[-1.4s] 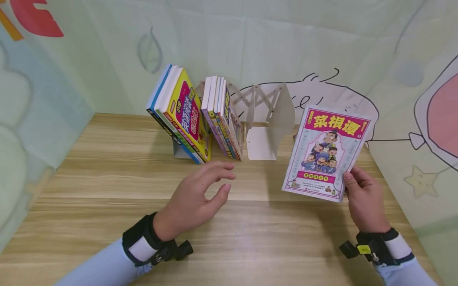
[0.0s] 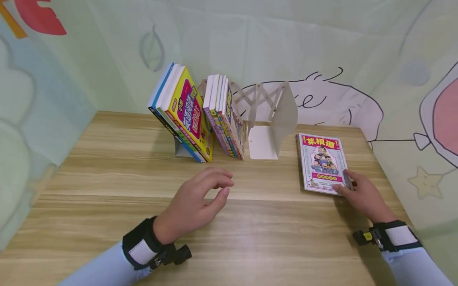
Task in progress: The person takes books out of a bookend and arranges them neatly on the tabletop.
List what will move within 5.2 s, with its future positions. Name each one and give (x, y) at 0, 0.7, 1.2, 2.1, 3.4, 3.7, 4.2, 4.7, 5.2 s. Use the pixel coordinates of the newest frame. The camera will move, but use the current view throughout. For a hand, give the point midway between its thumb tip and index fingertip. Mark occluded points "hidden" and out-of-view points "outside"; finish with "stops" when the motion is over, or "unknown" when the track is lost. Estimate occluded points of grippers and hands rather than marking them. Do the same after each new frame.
beige book with blue title banner: (234, 121) (234, 121) (234, 121) (234, 121) (237, 121) (238, 124) (238, 130) (233, 141) (256, 169)
left hand: (222, 187) (224, 182) (223, 182) (222, 162) (229, 134) (227, 128) (223, 134) (209, 137) (222, 167)
right hand: (328, 176) (316, 172) (279, 179) (259, 195) (263, 200) (262, 202) (262, 202) (263, 201) (274, 186)

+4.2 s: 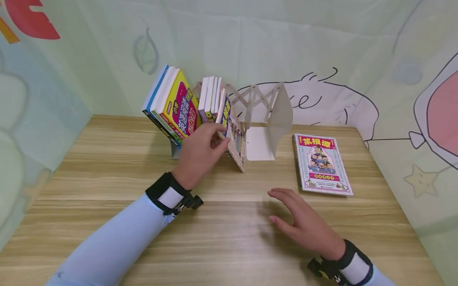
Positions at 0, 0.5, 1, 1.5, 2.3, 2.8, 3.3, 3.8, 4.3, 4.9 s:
beige book with blue title banner: (233, 132) (228, 143) (250, 170) (260, 190) (263, 193) (303, 166) (322, 162) (325, 167) (320, 165) (320, 164)
left hand: (219, 135) (205, 139) (217, 169) (220, 186) (221, 181) (219, 179) (220, 181) (220, 183) (220, 184) (220, 187)
right hand: (259, 204) (260, 203) (271, 187) (276, 192) (281, 196) (315, 174) (337, 166) (339, 167) (315, 177) (313, 177)

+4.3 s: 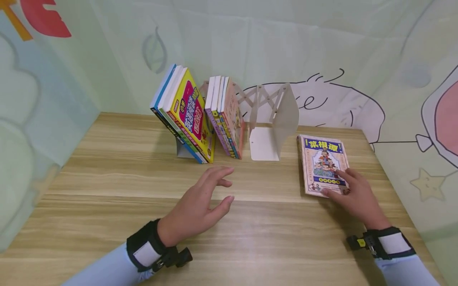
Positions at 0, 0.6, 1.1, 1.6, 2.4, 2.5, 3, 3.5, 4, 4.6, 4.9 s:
pink Journey to the West book: (233, 118) (233, 118) (233, 118) (233, 118) (233, 118) (233, 118) (233, 118) (237, 123) (239, 125) (233, 140) (229, 147)
left hand: (225, 183) (226, 185) (227, 187) (226, 186) (225, 183) (227, 180) (229, 134) (228, 137) (226, 134) (211, 142) (201, 148)
right hand: (319, 178) (317, 178) (318, 178) (286, 180) (257, 197) (258, 197) (270, 199) (270, 202) (269, 205) stops

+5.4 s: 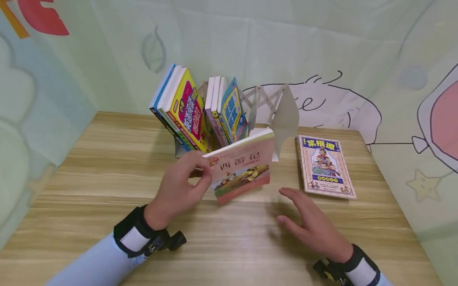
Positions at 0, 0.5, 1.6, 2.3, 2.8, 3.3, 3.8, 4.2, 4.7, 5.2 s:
pink Journey to the West book: (241, 167) (259, 196) (284, 185) (340, 159) (329, 168) stops
left hand: (202, 172) (213, 199) (226, 198) (226, 203) (224, 203) (224, 204) (225, 201) (223, 195) (221, 191) (221, 191)
right hand: (270, 202) (270, 200) (294, 195) (352, 170) (340, 173) (339, 170) (334, 173) (334, 169) (290, 179) (255, 196)

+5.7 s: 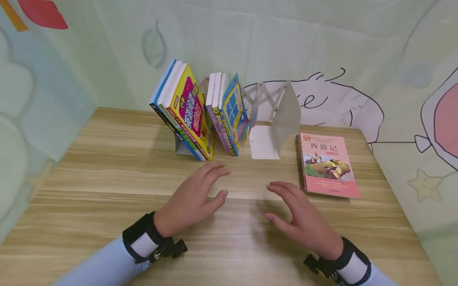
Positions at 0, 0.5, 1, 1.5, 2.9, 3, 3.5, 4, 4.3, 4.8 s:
blue book with yellow cover panel: (234, 114) (234, 114) (235, 114) (234, 119) (239, 150) (238, 155) (252, 194) (258, 201) (260, 197) (318, 160)
left hand: (221, 180) (221, 138) (224, 132) (220, 135) (208, 153) (208, 157) (217, 188) (221, 201) (225, 191) (215, 176)
right hand: (258, 199) (260, 206) (261, 208) (258, 209) (262, 206) (263, 205) (264, 198) (265, 206) (274, 204) (321, 174)

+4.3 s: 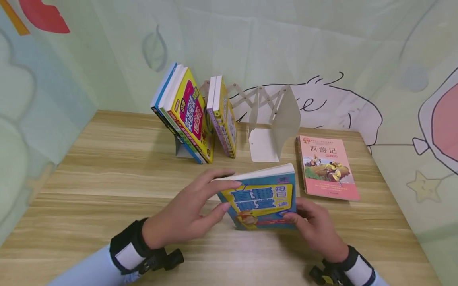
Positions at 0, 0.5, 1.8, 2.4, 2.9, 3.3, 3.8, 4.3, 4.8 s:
blue book with yellow cover panel: (260, 199) (317, 162) (329, 166) stops
left hand: (225, 194) (215, 178) (215, 188) (217, 188) (217, 190) (218, 186) (219, 187) (219, 185) (219, 147)
right hand: (275, 206) (321, 177) (335, 172) (328, 178) (330, 177) (312, 174) (263, 192) (256, 198) (260, 199)

